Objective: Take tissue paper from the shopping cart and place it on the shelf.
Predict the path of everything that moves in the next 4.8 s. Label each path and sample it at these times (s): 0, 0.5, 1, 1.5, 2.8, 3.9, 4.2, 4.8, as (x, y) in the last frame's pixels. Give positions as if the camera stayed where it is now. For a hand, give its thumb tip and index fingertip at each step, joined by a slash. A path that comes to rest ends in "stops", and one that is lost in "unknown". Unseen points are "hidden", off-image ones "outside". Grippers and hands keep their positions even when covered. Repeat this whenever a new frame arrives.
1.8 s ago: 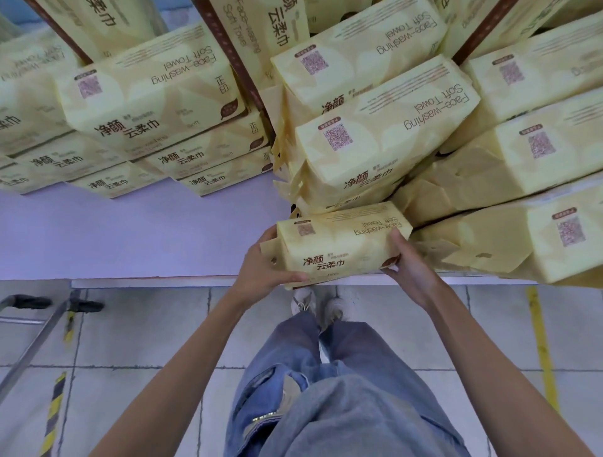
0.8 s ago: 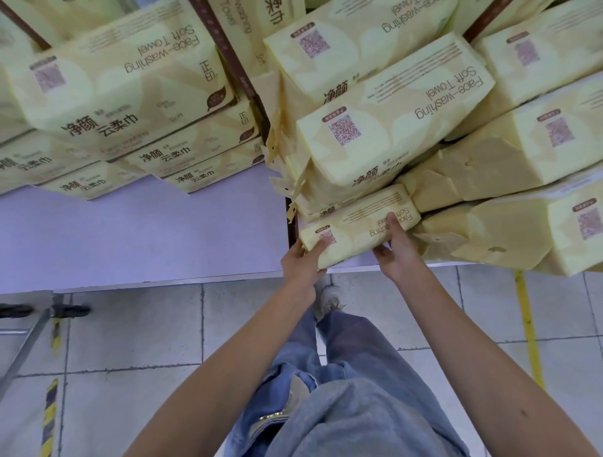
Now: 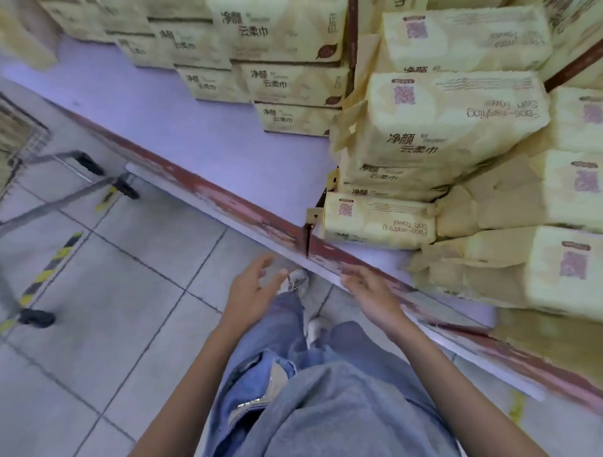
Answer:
left hand: (283, 269)/(276, 256) (179, 431)/(172, 417) (32, 437)/(29, 425) outside outside outside outside outside
right hand: (340, 274)/(338, 267) (230, 346)/(231, 326) (58, 366)/(67, 345) outside outside outside outside outside

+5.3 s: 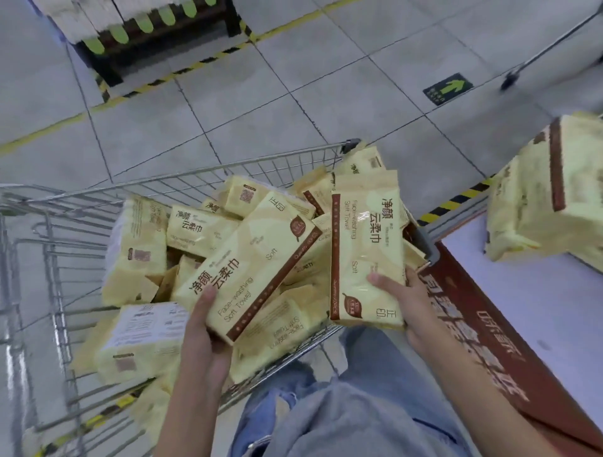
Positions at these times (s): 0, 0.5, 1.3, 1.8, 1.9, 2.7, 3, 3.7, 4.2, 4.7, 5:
yellow tissue pack: (250, 267) (325, 334) outside outside outside hidden hidden hidden outside outside outside
yellow tissue pack: (367, 253) (413, 426) outside outside outside outside hidden hidden hidden hidden outside
left hand: (219, 289)/(224, 279) (277, 329)/(291, 316) outside outside outside outside unknown
right hand: (367, 280)/(379, 261) outside/(403, 434) outside outside outside unknown

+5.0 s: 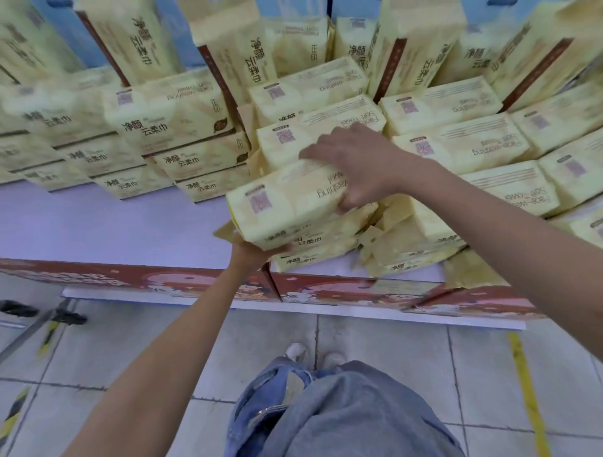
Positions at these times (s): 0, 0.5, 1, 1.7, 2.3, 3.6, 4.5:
yellow tissue pack: (297, 198) (316, 193) (313, 195) (331, 178) hidden hidden hidden
left hand: (292, 248)/(272, 224) (296, 245)/(281, 221) (290, 250)/(254, 223) (280, 420)/(265, 408) outside outside outside
right hand: (333, 213)/(300, 150) (355, 209)/(334, 146) (340, 217)/(330, 139) (341, 364)/(333, 345) (196, 415)/(191, 395) outside outside

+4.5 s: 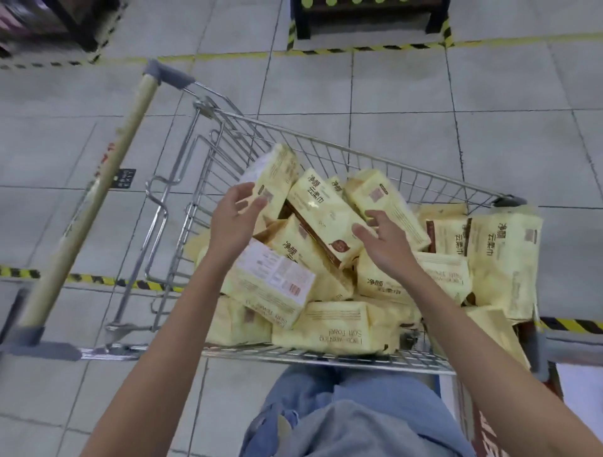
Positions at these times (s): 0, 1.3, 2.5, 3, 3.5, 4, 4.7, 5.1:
yellow tissue pack: (271, 179) (263, 191) hidden (326, 399) outside outside outside hidden
yellow tissue pack: (328, 215) (325, 217) (362, 315) outside outside outside outside outside
left hand: (262, 193)/(254, 182) (275, 185)/(260, 170) unknown
right hand: (353, 221)/(364, 209) (323, 226)/(339, 220) (348, 348)/(371, 326) outside outside outside outside unknown

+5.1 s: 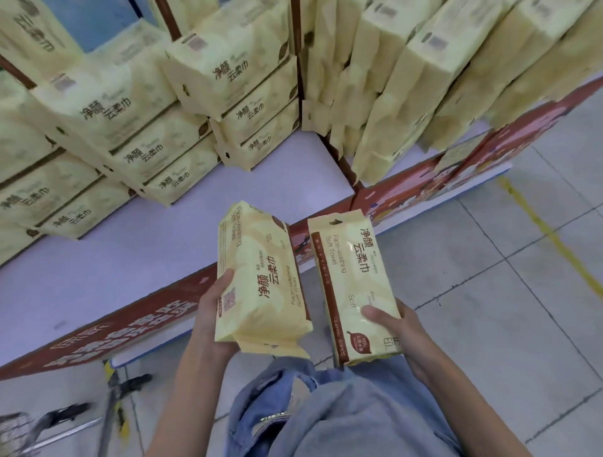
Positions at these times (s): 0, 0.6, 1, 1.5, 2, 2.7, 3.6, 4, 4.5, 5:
yellow tissue pack: (262, 278) (228, 263) (218, 238) (218, 218) (232, 211) (234, 189) (277, 108) (279, 114) stops
yellow tissue pack: (356, 287) (280, 184) (283, 188) (287, 180) (286, 161) (287, 138) (293, 157) stops
left hand: (236, 274)/(256, 270) (203, 268)/(224, 255) (196, 243)/(215, 233) (199, 220)/(218, 214) (212, 215)/(231, 207) (228, 183)/(242, 198) (253, 137)/(257, 142) (241, 150)/(231, 165) (261, 226)/(256, 227) (337, 321)/(324, 323)
right hand: (362, 313)/(364, 300) (298, 199)/(301, 164) (308, 188)/(281, 155) (286, 175)/(335, 158) (265, 150)/(288, 165) (243, 136)/(265, 167) (292, 95)/(297, 110) (305, 109)/(306, 118) (315, 203)/(309, 198) (351, 261)/(336, 257)

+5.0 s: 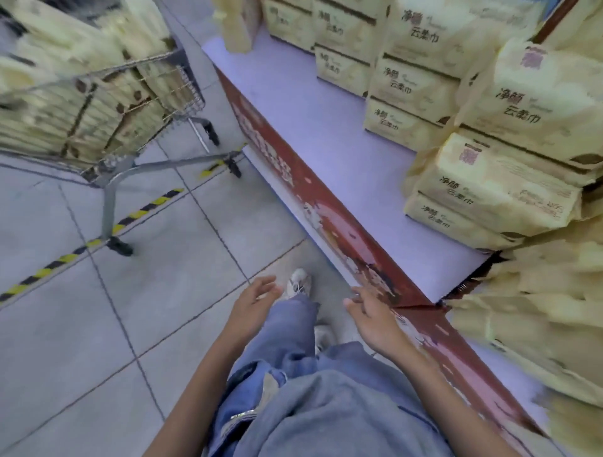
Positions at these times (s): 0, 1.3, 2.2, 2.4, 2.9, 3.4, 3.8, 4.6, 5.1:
yellow tissue pack with white label: hidden outside outside outside outside outside outside (26, 51) outside
yellow tissue pack: hidden (101, 51) (101, 51) (101, 51) (101, 49) (95, 42) (58, 0) (75, 6) (69, 46)
left hand: (280, 286)/(279, 277) (122, 140)/(126, 143) outside outside outside/(12, 70) outside/(10, 66) outside outside/(3, 30) outside
right hand: (344, 298)/(348, 285) (197, 145)/(204, 144) (57, 22)/(67, 27) (48, 24)/(61, 22) (94, 63)/(92, 43) (86, 54)/(88, 35) (44, 1)/outside outside/(82, 1) (53, 24)/(84, 42)

